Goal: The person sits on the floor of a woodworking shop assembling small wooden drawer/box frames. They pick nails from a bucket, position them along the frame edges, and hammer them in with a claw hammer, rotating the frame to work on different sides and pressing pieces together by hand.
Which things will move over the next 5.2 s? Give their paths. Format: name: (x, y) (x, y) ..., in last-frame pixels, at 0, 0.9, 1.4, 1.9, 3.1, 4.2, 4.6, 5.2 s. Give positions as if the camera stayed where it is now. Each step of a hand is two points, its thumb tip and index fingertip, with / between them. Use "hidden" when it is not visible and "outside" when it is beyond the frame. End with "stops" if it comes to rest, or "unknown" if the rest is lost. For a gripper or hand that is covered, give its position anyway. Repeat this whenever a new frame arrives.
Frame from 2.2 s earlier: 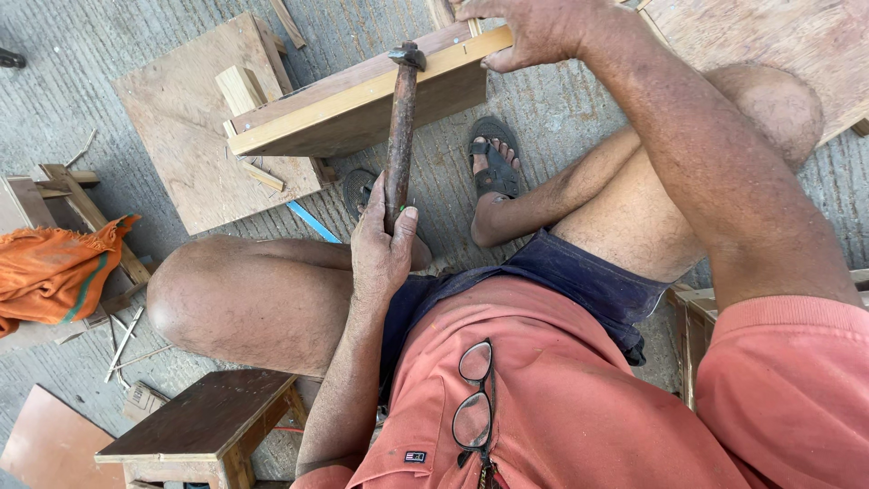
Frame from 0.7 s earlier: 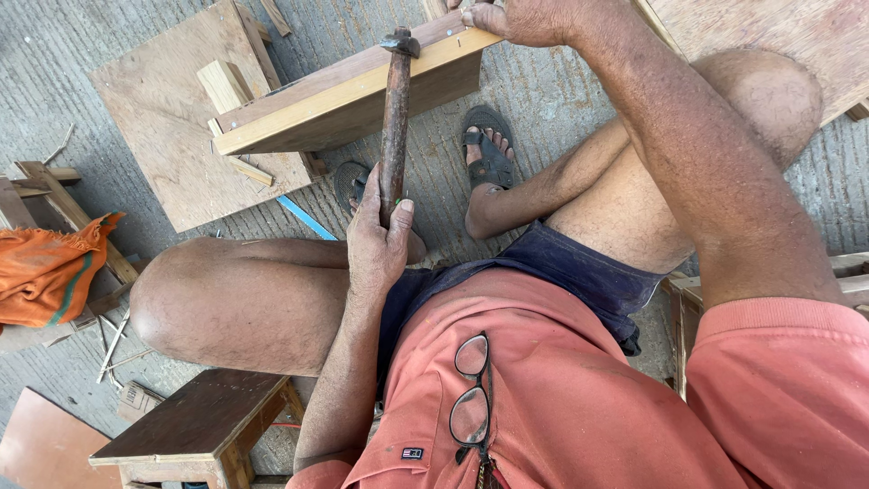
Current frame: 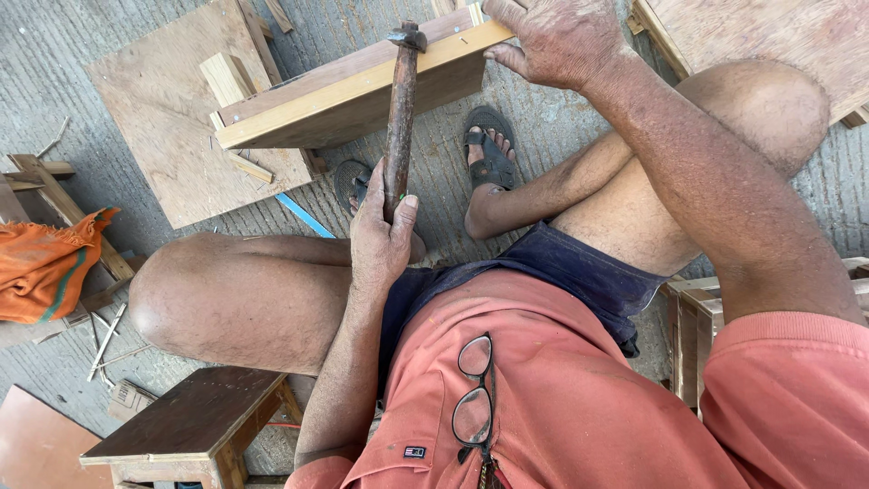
hammer with wooden handle: (401, 111) (428, 111) (379, 115) (403, 126) (403, 125) (429, 104) (413, 122) (395, 92)
left hand: (412, 198)/(379, 159) (428, 205)/(407, 160) (398, 211)/(369, 168) (417, 208)/(391, 171) (418, 202)/(386, 166) (422, 211)/(399, 166) (416, 207)/(396, 165) (406, 203)/(377, 153)
right hand: (488, 54)/(498, 2) (484, 54)/(505, 17) (487, 64)/outside (479, 64)/(468, 44) (482, 39)/(480, 30) (477, 51)/(479, 37) (503, 53)/(510, 15) (502, 64)/(505, 21)

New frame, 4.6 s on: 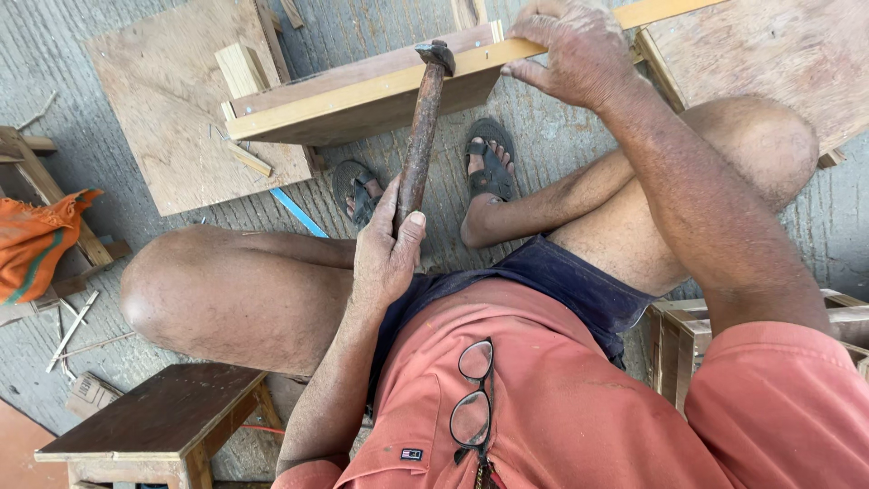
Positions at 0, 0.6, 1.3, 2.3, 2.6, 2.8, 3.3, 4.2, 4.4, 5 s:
hammer with wooden handle: (422, 129) (409, 98) (404, 128) (445, 122) (208, 287) (413, 124) (337, 109) (262, 136) outside (239, 373)
left hand: (419, 212)/(400, 169) (412, 207)/(385, 156) (407, 207)/(387, 170) (420, 208)/(403, 163) (392, 272)/(388, 237) (401, 214)/(392, 180) (379, 226)/(375, 185) (262, 265)/(233, 221) (84, 352)/(70, 308) (357, 271)/(360, 254)
right hand: (511, 71)/(520, 35) (508, 81)/(514, 40) (512, 68)/(520, 34) (495, 70)/(513, 43) (495, 74)/(506, 37) (492, 79)/(502, 46) (493, 74)/(508, 43) (498, 81)/(502, 33) (498, 75)/(510, 25) (514, 65)/(525, 28)

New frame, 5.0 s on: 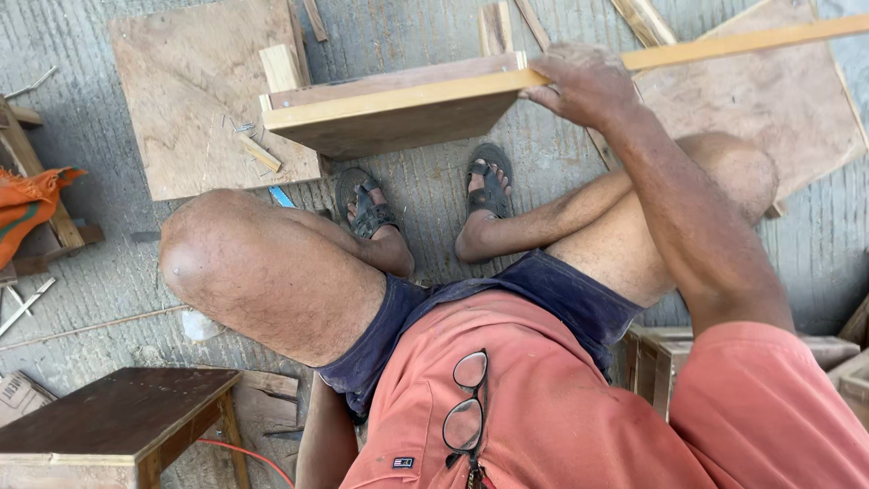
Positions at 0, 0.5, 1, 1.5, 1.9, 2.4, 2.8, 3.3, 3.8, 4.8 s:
hammer with wooden handle: (229, 362) (325, 431) (325, 431) (325, 431) hidden hidden hidden (326, 259) hidden hidden
wooden panel frame with long edging strip: (396, 111) (419, 99) (420, 102) (407, 116) (423, 102) (401, 47) (445, 17) (424, 29) (382, 36) (406, 22)
left hand: (356, 273)/(359, 258) (255, 144)/(255, 133) (285, 125)/(284, 130) (282, 135)/(278, 143) (292, 133)/(290, 134) (262, 102)/(270, 101) (329, 167)/(326, 162) (321, 216)/(318, 211) (324, 93)/(278, 59) (337, 75)/(311, 37)
right hand: (525, 97)/(536, 67) (540, 89)/(552, 58) (556, 96)/(559, 62) (569, 127)/(590, 106) (498, 123)/(510, 88) (466, 47)/outside (362, 69)/(352, 9) (328, 76)/(320, 48) outside outside

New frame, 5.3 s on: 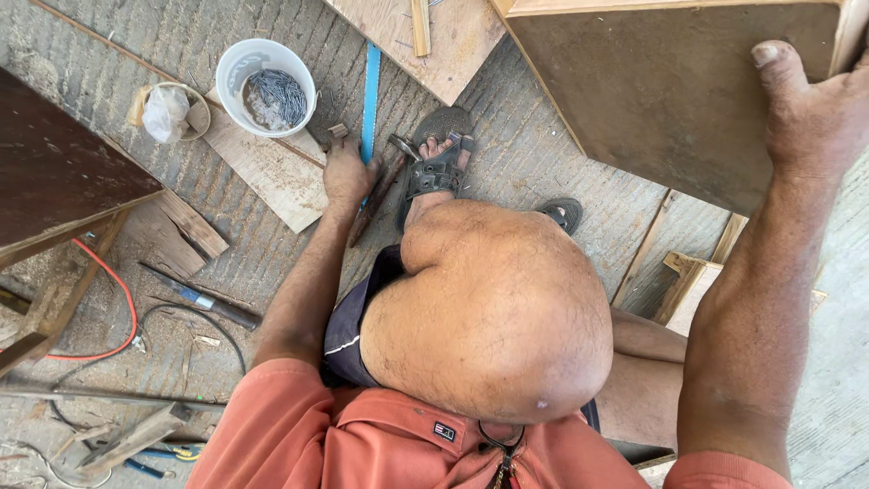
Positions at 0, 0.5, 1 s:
wooden panel frame with long edging strip: (665, 88) (663, 100) (645, 115)
blue hacksaw blade: (371, 109) (387, 118) (389, 106)
left hand: (383, 157)/(355, 136) (372, 161)/(356, 122) (410, 115)/(385, 90)
right hand: (764, 84)/(835, 30) (733, 73)/(800, 41) (696, 134)/(809, 50)

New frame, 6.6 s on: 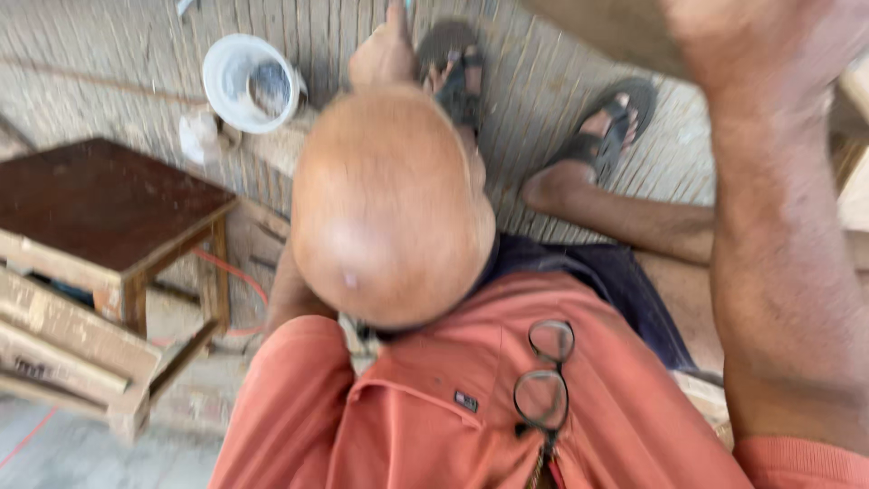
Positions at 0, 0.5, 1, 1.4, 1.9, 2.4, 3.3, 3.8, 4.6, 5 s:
wooden panel frame with long edging strip: hidden (629, 25) outside outside outside (601, 71) outside outside outside outside
blue hacksaw blade: (407, 5) (407, 7) outside outside outside outside outside outside outside (408, 25)
left hand: (410, 41)/(407, 36) (407, 44)/(402, 37) (411, 88)/(398, 76) outside (403, 54)/(399, 53) (419, 76)/(403, 50) outside outside (400, 89)/(396, 71) (402, 81)/(399, 58)

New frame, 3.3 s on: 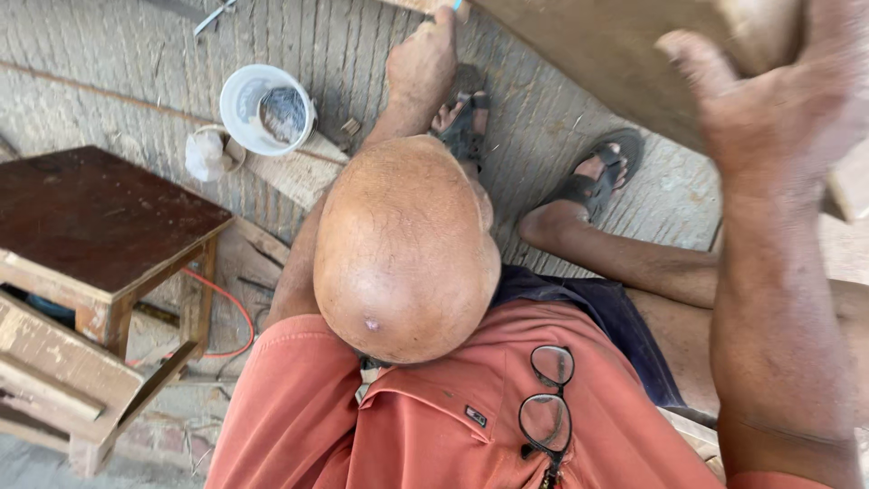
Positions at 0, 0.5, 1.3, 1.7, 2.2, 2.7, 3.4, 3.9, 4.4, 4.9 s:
wooden panel frame with long edging strip: (645, 57) (646, 57) (661, 47) (655, 70) (655, 71) (655, 71) (665, 49) (671, 47) (656, 64) (651, 66)
blue hacksaw blade: (458, 5) (450, 20) (436, 44) (426, 65) (427, 65) (437, 43) (443, 34) (443, 30) (441, 22) (432, 55)
left hand: (442, 33)/(442, 16) (452, 26)/(446, 13) (415, 124)/(413, 107) (415, 116)/(415, 95) (412, 109)/(411, 91) (423, 86)/(416, 67) (421, 119)/(416, 100) (410, 108)/(411, 93) (423, 93)/(422, 96) (427, 107)/(421, 108)
right hand: (690, 92)/outside (674, 94)/outside (659, 95)/outside (649, 104)/(767, 6) unknown

